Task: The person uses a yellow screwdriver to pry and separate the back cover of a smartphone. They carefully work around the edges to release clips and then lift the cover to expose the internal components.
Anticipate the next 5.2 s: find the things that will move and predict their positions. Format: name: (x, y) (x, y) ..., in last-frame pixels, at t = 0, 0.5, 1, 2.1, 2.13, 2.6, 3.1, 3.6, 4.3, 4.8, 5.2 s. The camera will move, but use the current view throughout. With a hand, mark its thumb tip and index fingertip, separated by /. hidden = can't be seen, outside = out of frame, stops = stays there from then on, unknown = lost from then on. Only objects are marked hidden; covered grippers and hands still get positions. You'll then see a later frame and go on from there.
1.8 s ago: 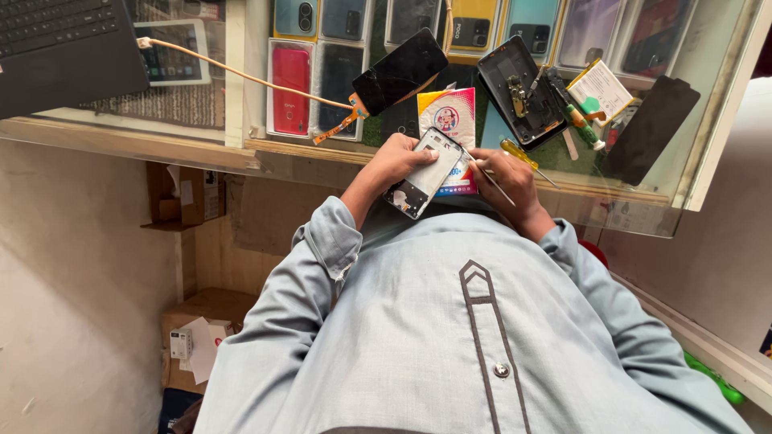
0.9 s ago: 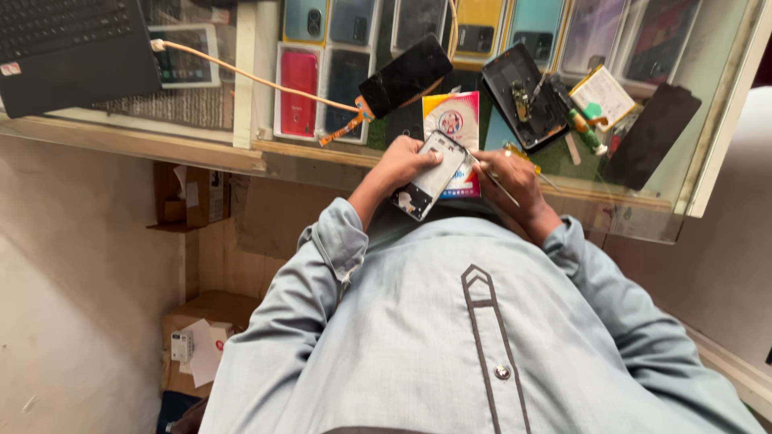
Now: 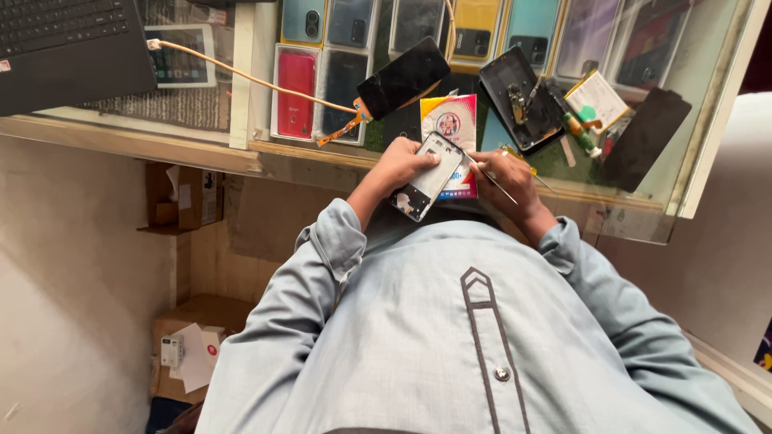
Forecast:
thin metal pry tool: (491, 178) (486, 169) (482, 170) (472, 161) (473, 162) (476, 163) (465, 156) (469, 150) (462, 160) stops
right hand: (470, 164)/(473, 157) (466, 159)/(473, 157) (461, 156)/(463, 149) (455, 151)/(459, 149) (455, 151)/(458, 147) (453, 148)/(456, 142) (448, 144)/(450, 138) (446, 139)/(455, 141) (444, 141)/(449, 141) stops

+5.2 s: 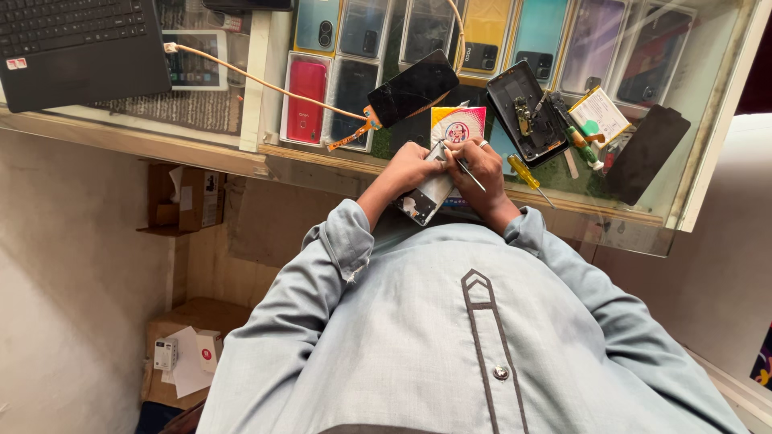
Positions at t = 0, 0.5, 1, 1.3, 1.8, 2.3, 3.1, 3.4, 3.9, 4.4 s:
thin metal pry tool: (464, 168) (466, 167) (466, 171) (464, 166) (466, 166) (465, 167) (493, 162) (540, 122) (477, 160) (495, 156)
left hand: (444, 164)/(438, 173) (444, 165)/(439, 173) (444, 165)/(439, 173) (445, 164)/(439, 173) (445, 165)/(438, 173) (444, 165)/(439, 173) (446, 163)/(439, 168) (454, 175)/(451, 178) (459, 181)/(450, 178) (454, 172)/(451, 173)
right hand: (447, 153)/(454, 156) (447, 152)/(457, 157) (451, 154)/(454, 151) (447, 152)/(456, 156) (448, 152)/(457, 155) (450, 151)/(457, 154) (477, 138)/(478, 148) (521, 116)/(497, 128) (466, 152)/(474, 154) (476, 148)/(473, 144)

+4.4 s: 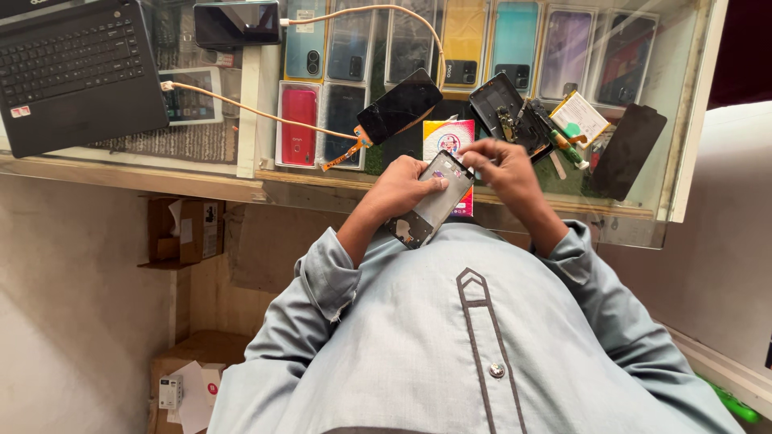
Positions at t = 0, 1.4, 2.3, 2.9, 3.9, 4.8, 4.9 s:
smartphone frame with silver plate: (431, 199) (430, 201) (430, 201) (433, 199) (428, 173) stops
thin metal pry tool: (485, 164) hidden hidden hidden (477, 192) (503, 210) (500, 213)
left hand: (447, 182)/(444, 184) (443, 183)/(435, 186) (444, 185)/(441, 187) (441, 172)/(448, 181) (421, 158)/(415, 154) stops
right hand: (466, 158)/(463, 155) (485, 149)/(491, 163) (468, 152)/(472, 166) (468, 162)/(478, 177) (481, 184)/(472, 206) (486, 201)/(485, 195) (483, 203)/(485, 202)

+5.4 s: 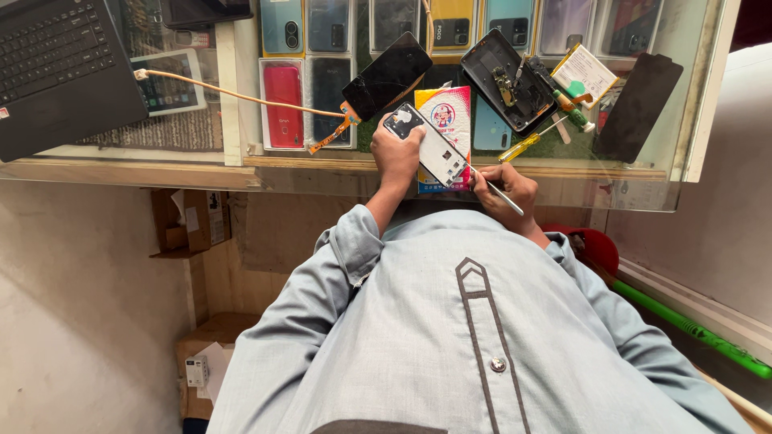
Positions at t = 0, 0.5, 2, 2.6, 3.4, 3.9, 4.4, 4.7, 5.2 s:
thin metal pry tool: (496, 189) (493, 189) (492, 185) (490, 181) (479, 170) stops
right hand: (475, 173)/(484, 177) (474, 171)/(483, 176) (473, 168)/(481, 174) (471, 165)/(478, 169) (465, 158)/(468, 154) (464, 155)/(471, 159) (461, 154)/(471, 157) (461, 153)/(469, 156) (461, 153)/(466, 149)

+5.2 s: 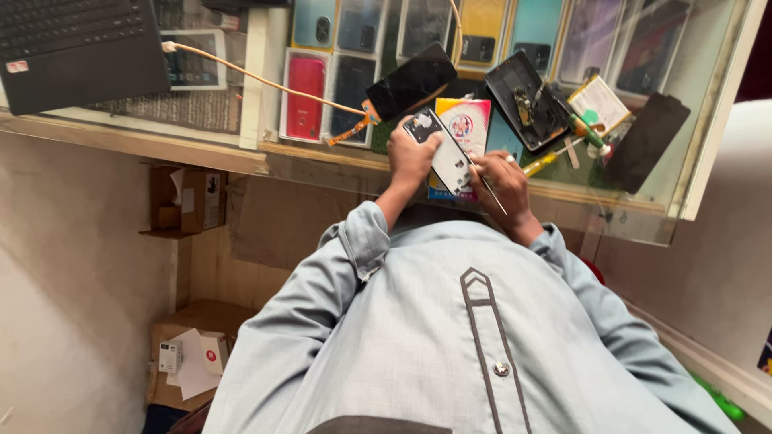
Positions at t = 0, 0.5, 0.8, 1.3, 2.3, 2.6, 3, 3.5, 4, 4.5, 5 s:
thin metal pry tool: (487, 187) (489, 184) (489, 182) (486, 184) (476, 174) (471, 167) (474, 170) (480, 168) (472, 162) (468, 151) (470, 154)
right hand: (470, 166)/(475, 163) (471, 168)/(479, 171) (471, 166)/(479, 170) (469, 168)/(478, 171) (461, 157)/(463, 146) (458, 154)/(460, 143) (461, 153)/(463, 143) (462, 153)/(470, 155) (457, 145)/(460, 138) (450, 137)/(456, 136) (451, 139)/(460, 141)

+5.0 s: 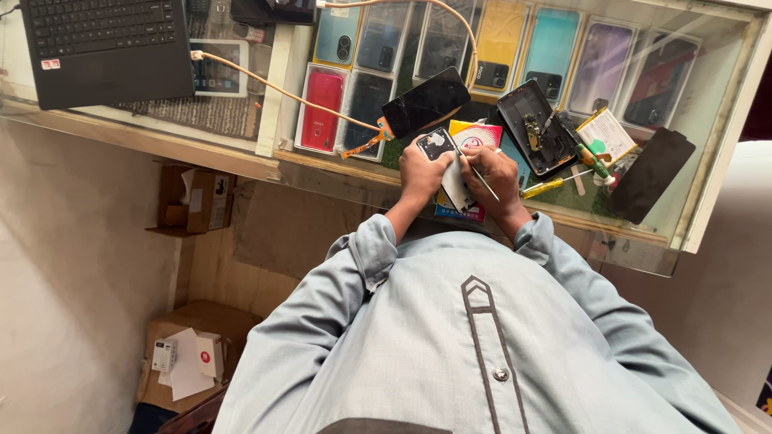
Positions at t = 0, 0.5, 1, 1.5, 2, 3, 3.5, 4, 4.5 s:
thin metal pry tool: (478, 175) (477, 173) (471, 164) (466, 154) stops
right hand: (460, 159)/(468, 162) (459, 157)/(467, 160) (453, 148)/(461, 149) (447, 138)/(457, 141) stops

